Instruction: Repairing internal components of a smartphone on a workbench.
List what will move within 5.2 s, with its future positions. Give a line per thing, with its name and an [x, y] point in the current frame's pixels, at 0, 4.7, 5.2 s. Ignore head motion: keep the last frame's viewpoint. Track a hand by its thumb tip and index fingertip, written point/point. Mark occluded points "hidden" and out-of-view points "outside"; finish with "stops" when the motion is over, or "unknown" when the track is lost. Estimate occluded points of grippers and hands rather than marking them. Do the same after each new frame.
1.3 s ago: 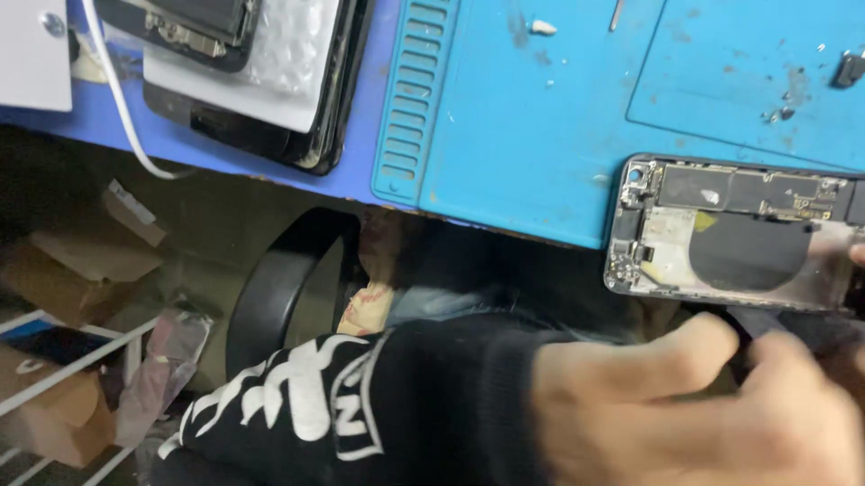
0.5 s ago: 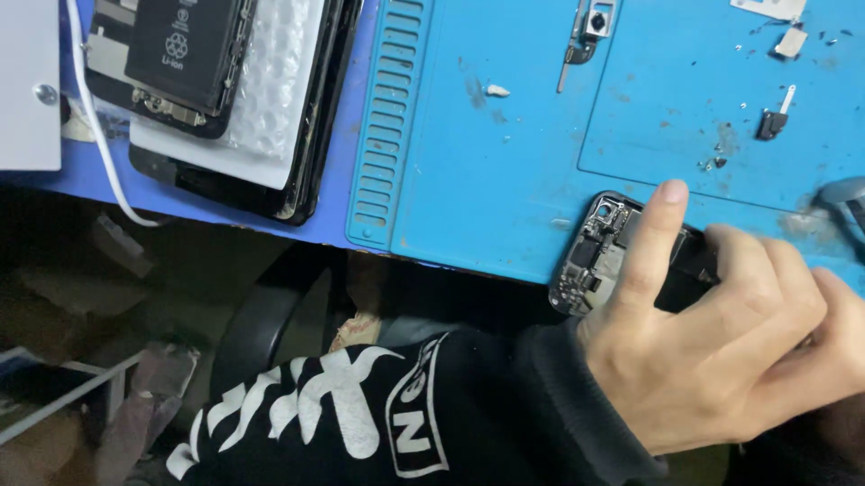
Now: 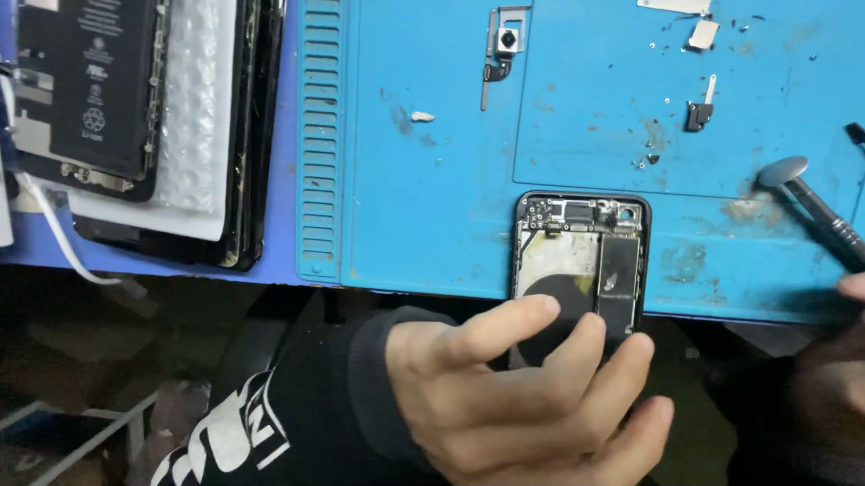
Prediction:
opened black smartphone chassis: [578, 308] [571, 277] [575, 277]
left hand: [580, 412]/[635, 391] [520, 295]/[534, 298] [553, 292]/[562, 278]

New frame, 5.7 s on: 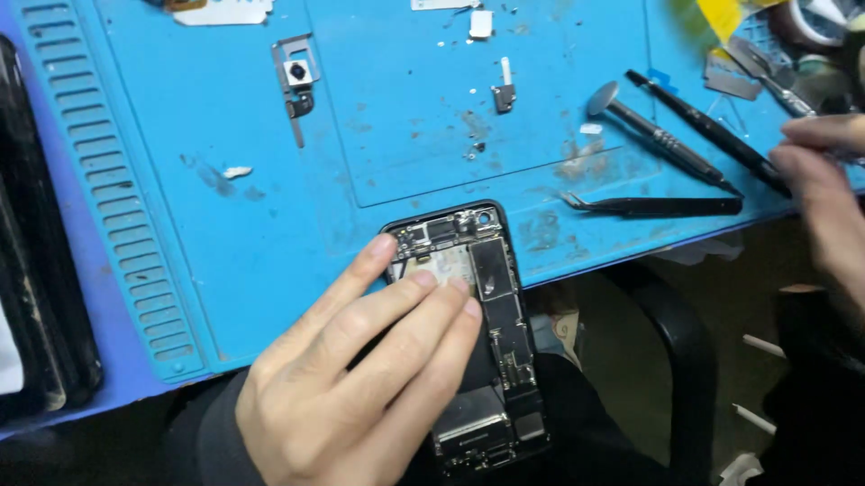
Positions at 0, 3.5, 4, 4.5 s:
opened black smartphone chassis: [466, 337] [359, 309] [350, 309] [348, 312]
flat-bladed metal pry tool: [770, 81] [573, 253] [566, 260] [558, 267]
left hand: [442, 355]/[466, 303] [290, 344]/[310, 350] [287, 346]/[304, 355] [288, 351]/[301, 357]
right hand: [787, 150]/[789, 126] [623, 269]/[609, 249] unknown

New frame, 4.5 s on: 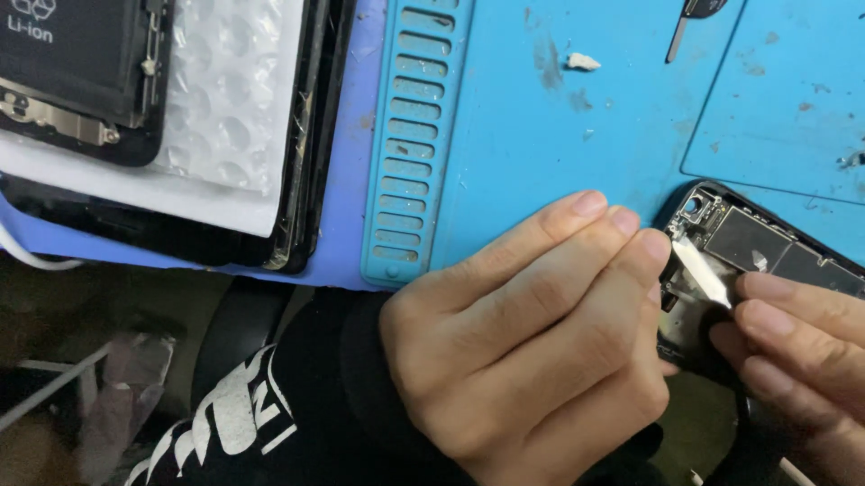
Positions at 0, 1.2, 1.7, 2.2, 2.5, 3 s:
opened black smartphone chassis: [773, 302] [787, 321] [793, 329] [786, 325] stops
flat-bladed metal pry tool: [727, 304] [687, 310] [686, 313] [683, 309] [689, 310] [688, 303]
left hand: [599, 299]/[607, 313] [618, 319]/[601, 344] [645, 330]/[598, 351] [643, 325]/[590, 347] [631, 326]/[594, 352] [619, 335]/[582, 367]
right hand: [778, 357]/[766, 304] [701, 368]/[711, 369] [704, 375]/[706, 382] [711, 367]/[712, 381] [713, 370]/[706, 384] [709, 368]/[718, 367]

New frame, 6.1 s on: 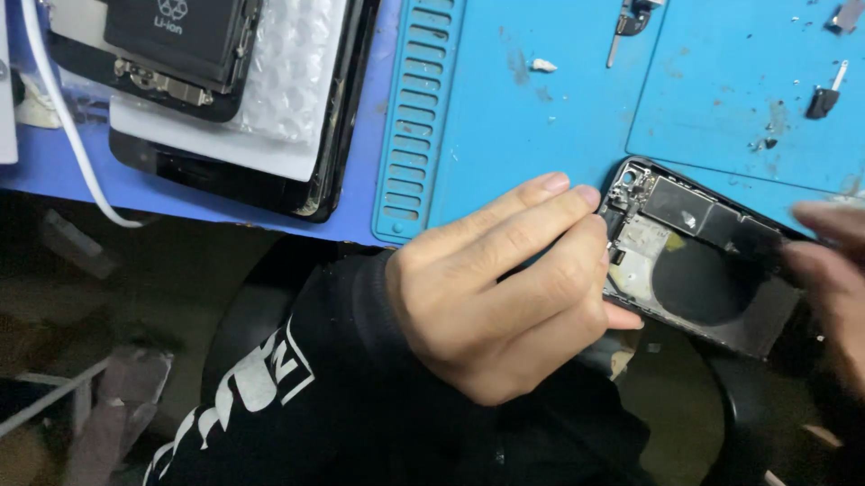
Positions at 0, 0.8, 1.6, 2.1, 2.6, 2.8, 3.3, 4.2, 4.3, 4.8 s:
opened black smartphone chassis: [710, 263] [673, 209] [766, 251] [757, 282] [764, 255] [768, 261] [763, 258] [760, 252] [761, 249] [767, 245]
small metal bracket with black flex tab: hidden [614, 157] [824, 159] outside outside outside outside outside outside outside
left hand: [620, 290]/[575, 269] [570, 252]/[555, 249] [664, 290]/[627, 244] [652, 310]/[618, 255] [665, 299]/[622, 255] [673, 302]/[628, 254] [662, 299]/[624, 260] [647, 290]/[617, 259] [648, 286]/[622, 255] [662, 291]/[626, 253]
right hand: [798, 258]/[806, 216] [662, 207]/[661, 180] unknown

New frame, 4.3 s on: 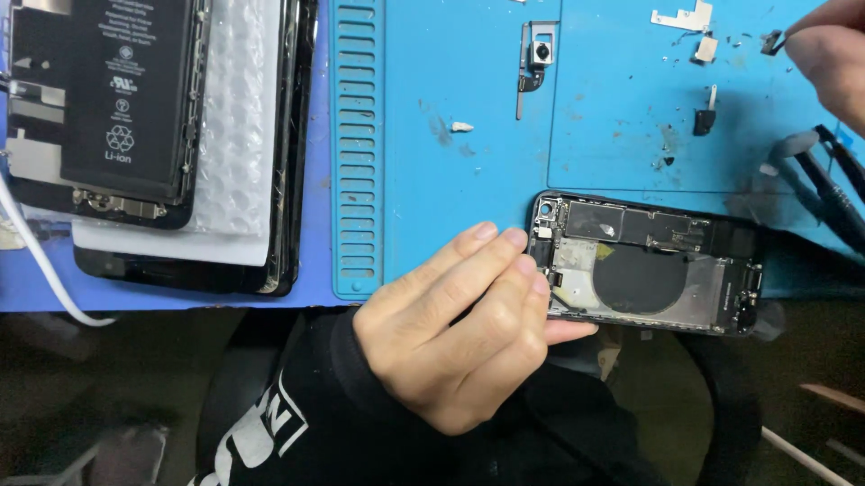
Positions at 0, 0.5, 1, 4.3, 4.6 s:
opened black smartphone chassis: [643, 263] [649, 259] [652, 262] [650, 278] [629, 280]
small metal bracket with black flex tab: [773, 42] [772, 49] [686, 81] [681, 91] [681, 91]
left hand: [566, 305]/[535, 285] [579, 308]/[538, 282] [579, 307]/[541, 285] [544, 299]/[529, 293] [547, 320]/[534, 295]
right hand: [755, 79]/[749, 70] [768, 81]/[755, 70] [711, 109]/[708, 79] [724, 376]/[750, 266] [757, 324]/[733, 296]

